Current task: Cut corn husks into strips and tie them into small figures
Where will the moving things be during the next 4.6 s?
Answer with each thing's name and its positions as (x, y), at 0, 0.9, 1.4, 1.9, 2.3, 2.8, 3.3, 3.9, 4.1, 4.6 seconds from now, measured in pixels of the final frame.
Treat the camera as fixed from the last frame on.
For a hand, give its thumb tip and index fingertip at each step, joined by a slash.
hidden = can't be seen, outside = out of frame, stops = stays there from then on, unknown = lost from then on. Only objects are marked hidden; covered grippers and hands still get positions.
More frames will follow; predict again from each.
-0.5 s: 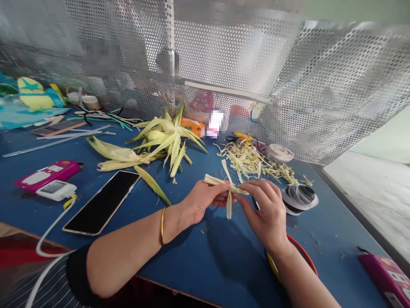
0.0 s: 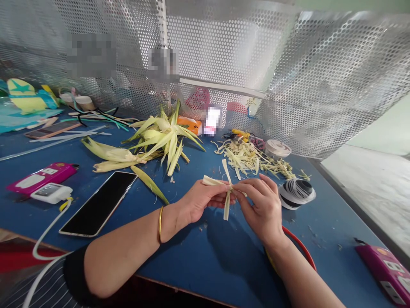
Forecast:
small corn husk figure: (229, 188) (232, 194) (233, 187) (233, 191) (231, 191) (230, 194) (229, 194) (222, 197) (226, 194) (232, 193)
left hand: (235, 186)/(235, 187) (234, 197)/(234, 200) (241, 193)/(235, 188) (239, 192)/(234, 189) (238, 193)/(233, 190) (238, 194)/(232, 191) (237, 194)/(231, 193) (230, 193)/(225, 195) (235, 197)/(231, 194) (228, 194)/(230, 198)
right hand: (238, 190)/(232, 189) (232, 192)/(232, 196) (236, 186)/(238, 193) (237, 187)/(240, 183) (235, 187)/(238, 185) (236, 188)/(239, 184) (234, 189)/(237, 187) (234, 191)/(231, 196) (235, 190)/(236, 200) (234, 194)/(240, 201)

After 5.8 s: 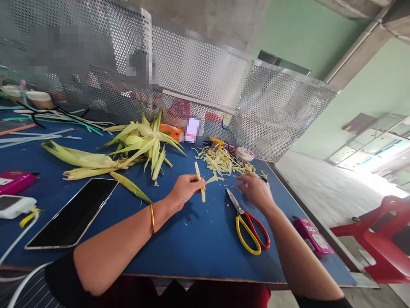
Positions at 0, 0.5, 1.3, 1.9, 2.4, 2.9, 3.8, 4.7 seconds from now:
small corn husk figure: (202, 183) (199, 185) (203, 200) (201, 193) (199, 192) (199, 193) (198, 191) (197, 188)
red and yellow scissors: (247, 222) (247, 222) (247, 222) (243, 221) (257, 227) (247, 216) (252, 220) (252, 220)
spool of white string: (261, 181) (261, 181) (261, 181) (261, 181) (261, 181) (261, 181) (239, 179) (260, 185)
piece of white string: hidden hidden (215, 200) (212, 190) (211, 189) (211, 190) (193, 207) (202, 197)
left hand: (207, 183)/(205, 185) (206, 180)/(205, 184) (208, 197)/(211, 200) (205, 191)/(206, 193) (203, 188)/(203, 190) (204, 189)/(204, 191) (201, 187)/(203, 189) (201, 185)/(203, 186)
right hand: (238, 183)/(237, 180) (221, 182)/(221, 183) (201, 219)/(200, 227) (255, 235)/(248, 214) (253, 226)/(244, 219) (238, 205)/(237, 212) (236, 173)/(246, 171) (204, 189)/(202, 192)

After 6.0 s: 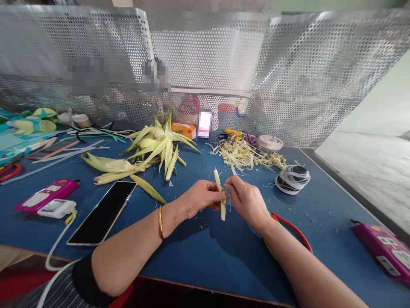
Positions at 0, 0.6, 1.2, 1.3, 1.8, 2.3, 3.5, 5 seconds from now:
small corn husk figure: (222, 195) (226, 190) (216, 185) (214, 184) (212, 182) (220, 195) (230, 200) (215, 178)
piece of white string: (228, 197) (232, 200) (221, 190) (220, 190) (217, 188) (222, 189) (232, 198) (219, 183)
left hand: (233, 198)/(228, 198) (226, 198)/(227, 198) (223, 182)/(219, 182) (221, 180)/(217, 180) (219, 181)/(216, 180) (230, 197)/(223, 197) (232, 210)/(236, 208) (217, 181)/(215, 178)
right hand: (228, 185)/(228, 191) (226, 187)/(229, 193) (221, 189)/(224, 195) (220, 191)/(223, 196) (226, 188)/(224, 195) (228, 190)/(222, 196) (228, 188)/(230, 193) (223, 193)/(224, 199)

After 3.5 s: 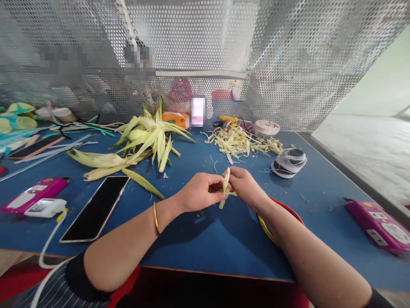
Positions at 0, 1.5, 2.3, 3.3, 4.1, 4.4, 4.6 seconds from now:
small corn husk figure: (225, 188) (209, 166) (226, 189) (213, 167) (213, 168) (217, 173) (222, 183)
piece of white string: (227, 186) (213, 171) (228, 183) (215, 173) (215, 172) (224, 179) (226, 177)
left hand: (227, 197)/(231, 195) (211, 170)/(209, 166) (232, 195)/(227, 189) (217, 170)/(211, 170) (216, 172)/(212, 172) (220, 177)/(215, 176) (225, 188)/(221, 184)
right hand: (223, 176)/(225, 181) (218, 181)/(219, 187) (223, 176)/(229, 182) (223, 176)/(222, 184) (221, 182)/(220, 189) (229, 172)/(229, 181) (231, 168)/(232, 175)

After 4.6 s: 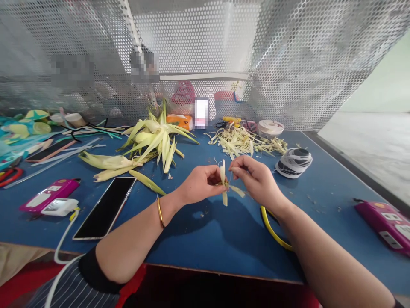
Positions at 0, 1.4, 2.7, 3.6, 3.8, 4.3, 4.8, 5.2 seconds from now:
small corn husk figure: (225, 183) (222, 200) (221, 201) (221, 199) (220, 197) (219, 197) (220, 194) (222, 193)
piece of white string: (229, 177) (223, 188) (223, 188) (223, 189) (223, 189) (221, 188) (223, 186) (224, 185)
left hand: (228, 188)/(224, 183) (219, 193)/(220, 197) (226, 195)/(226, 191) (228, 186)/(223, 186) (225, 184)/(222, 185) (220, 188)/(222, 187) (219, 183)/(218, 187) (222, 182)/(218, 187)
right hand: (234, 168)/(235, 175) (225, 185)/(226, 190) (224, 186)/(227, 191) (226, 186)/(226, 189) (225, 188)/(228, 192) (227, 186)/(221, 183) (227, 187)/(219, 186) (226, 187)/(223, 188)

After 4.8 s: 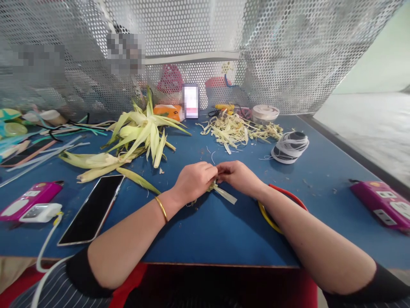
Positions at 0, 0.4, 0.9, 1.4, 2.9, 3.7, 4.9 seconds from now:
piece of white string: (217, 178) (218, 177) (216, 173) (215, 169) stops
right hand: (221, 179)/(212, 178) (220, 178)/(217, 179) (222, 177)/(218, 179) (220, 173)/(213, 168) (217, 174)/(216, 175) (218, 170)/(218, 173) (219, 169)/(214, 163)

